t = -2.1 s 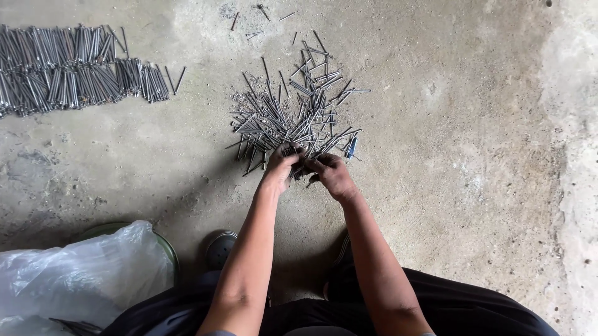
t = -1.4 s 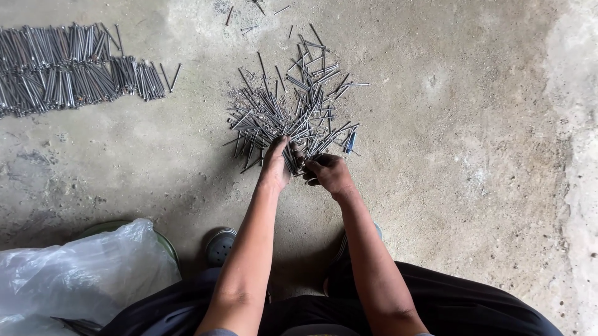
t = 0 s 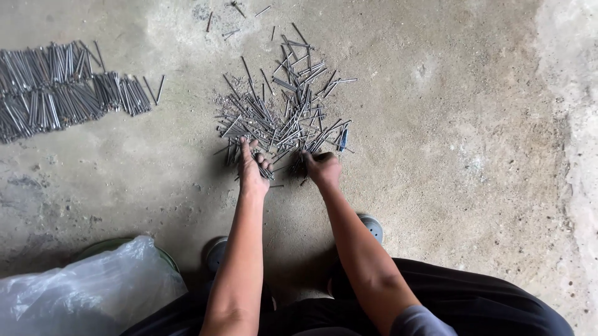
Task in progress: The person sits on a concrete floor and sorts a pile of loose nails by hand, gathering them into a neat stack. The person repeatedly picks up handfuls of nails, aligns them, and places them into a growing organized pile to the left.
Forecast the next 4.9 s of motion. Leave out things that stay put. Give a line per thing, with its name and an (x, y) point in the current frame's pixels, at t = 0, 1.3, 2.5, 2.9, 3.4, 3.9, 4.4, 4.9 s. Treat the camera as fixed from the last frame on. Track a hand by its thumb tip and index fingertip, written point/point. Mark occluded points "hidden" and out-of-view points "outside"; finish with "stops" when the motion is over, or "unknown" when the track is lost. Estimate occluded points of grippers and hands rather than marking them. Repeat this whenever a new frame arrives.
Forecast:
bundle of steel nails: (263, 167) (281, 163) (219, 166) (220, 167) (222, 165) (263, 151) (287, 150) (292, 147)
left hand: (240, 137)/(256, 143) (269, 134)/(277, 138) (206, 148)/(202, 146) (207, 149)/(206, 149) (210, 146)/(208, 147) (251, 127)/(260, 131) (289, 122)/(291, 127) (273, 123)/(284, 124)
right hand: (297, 154)/(311, 160) (306, 153)/(287, 154) (250, 148)/(246, 130) (233, 157)/(238, 127) (249, 143)/(250, 133) (268, 146)/(271, 147) (286, 140)/(288, 140) (311, 117)/(312, 119)

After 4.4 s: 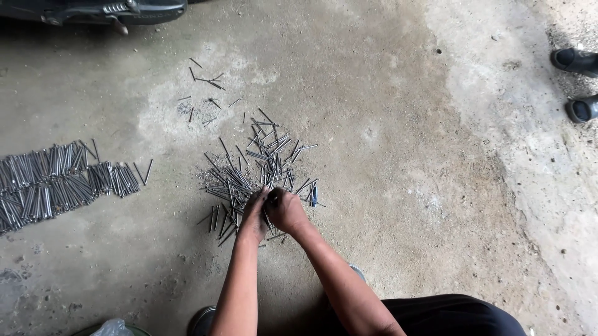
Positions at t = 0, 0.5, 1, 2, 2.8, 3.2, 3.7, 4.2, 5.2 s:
bundle of steel nails: (266, 211) (270, 208) (275, 205) (261, 183) (257, 246) (269, 229) (266, 231) (267, 226) (271, 218)
left hand: (265, 187)/(268, 190) (251, 188)/(261, 188) (272, 190)/(264, 174) (248, 154)/(256, 160) (260, 255)/(259, 251) (272, 232)/(268, 225) (270, 236)/(270, 233) (280, 227)/(277, 229) (281, 196)/(267, 198)
right hand: (264, 202)/(267, 201) (281, 181)/(284, 182) (286, 192)/(276, 188) (275, 237)/(288, 233) (284, 224)/(291, 223) (279, 228)/(287, 226) (292, 204)/(290, 206) (294, 204)/(299, 203) (279, 206)/(284, 213)

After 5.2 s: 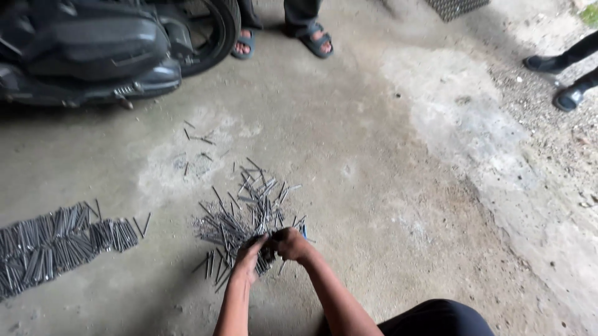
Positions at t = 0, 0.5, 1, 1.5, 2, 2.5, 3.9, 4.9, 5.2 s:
bundle of steel nails: (263, 256) (223, 240) (206, 205) (263, 233) (270, 232) (258, 215) (268, 209) (74, 246) (86, 246)
left hand: (269, 233)/(259, 238) (226, 222)/(226, 227) (211, 186)/(217, 198) (264, 215)/(269, 216) (280, 212)/(277, 214) (245, 195)/(250, 198) (286, 194)/(278, 199) (93, 238)/(80, 238) (107, 238)/(87, 244)
right hand: (269, 243)/(274, 250) (264, 231)/(270, 238) (276, 229)/(279, 241) (266, 231)/(270, 225) (255, 196)/(262, 223) (259, 208)/(264, 199) (289, 202)/(271, 202) unknown

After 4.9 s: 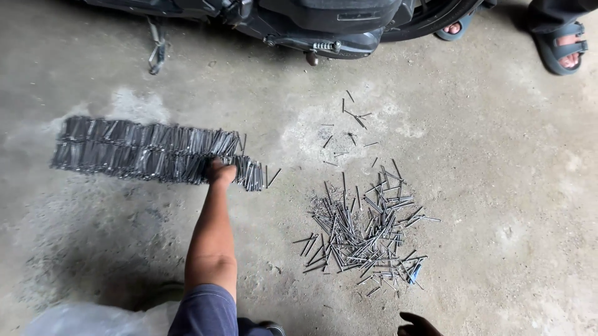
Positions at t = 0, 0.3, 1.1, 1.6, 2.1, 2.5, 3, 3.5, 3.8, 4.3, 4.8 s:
bundle of steel nails: hidden hidden hidden hidden hidden hidden (347, 253) (390, 265) (388, 278) (401, 281) (398, 296)
pile of loose nails: (366, 230) (366, 230) (376, 235) (378, 236) (382, 231) (373, 234) (373, 247) stops
left hand: (232, 168)/(223, 163) (240, 172)/(226, 169) (348, 219)/(342, 208) (349, 221)/(348, 205) (349, 195)/(352, 178) (363, 243)/(368, 228) (354, 251)/(353, 246) (395, 240)/(407, 260) (396, 258)/(396, 260) (398, 256)/(403, 260) (412, 272)/(408, 273)

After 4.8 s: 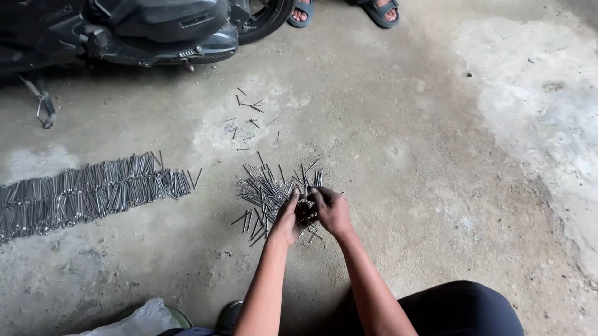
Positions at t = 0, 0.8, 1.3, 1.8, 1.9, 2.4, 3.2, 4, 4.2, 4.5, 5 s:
bundle of steel nails: (304, 212) (298, 212) (285, 202) (283, 201) (276, 204) (265, 220) (257, 241) (302, 219) stops
left hand: (302, 187)/(308, 194) (296, 196)/(296, 192) (275, 186)/(272, 172) (261, 185)/(288, 181) (262, 185)/(279, 185) (264, 207)/(236, 196) (235, 220)/(253, 231) (302, 202)/(302, 200) (301, 213)/(299, 205) unknown
right hand: (313, 190)/(308, 190) (311, 192)/(306, 189) (304, 197)/(297, 206) (298, 202)/(297, 200) (312, 199)/(309, 201) (281, 236)/(290, 237) (306, 221)/(299, 221) (311, 193)/(310, 198) (313, 198)/(316, 200) (322, 200)/(319, 203) (313, 210)/(315, 217)

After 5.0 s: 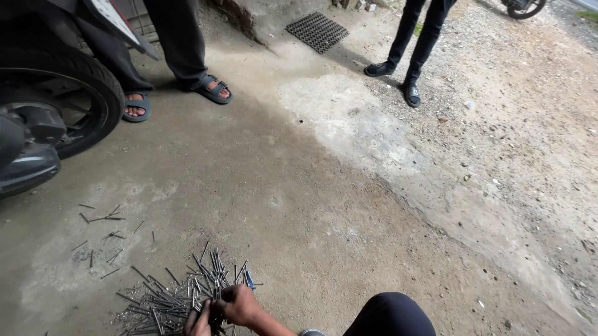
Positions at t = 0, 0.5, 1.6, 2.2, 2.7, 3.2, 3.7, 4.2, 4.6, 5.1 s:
bundle of steel nails: (211, 319) (193, 317) outside outside outside outside (204, 328) (206, 323) (198, 322) (201, 321)
left hand: (212, 313)/(206, 302) (179, 297)/(188, 304) outside outside outside (169, 334)/(173, 335) (216, 313)/(210, 311) (215, 306)/(213, 301) (183, 317)/(187, 314) (187, 319)/(188, 307)
right hand: (215, 302)/(221, 309) (199, 301)/(199, 300) outside (219, 300)/(229, 295) (213, 279)/(229, 274) (219, 276)/(227, 281) (203, 301)/(207, 304) (204, 281)/(208, 288) (200, 305)/(206, 309) (197, 307)/(200, 310)

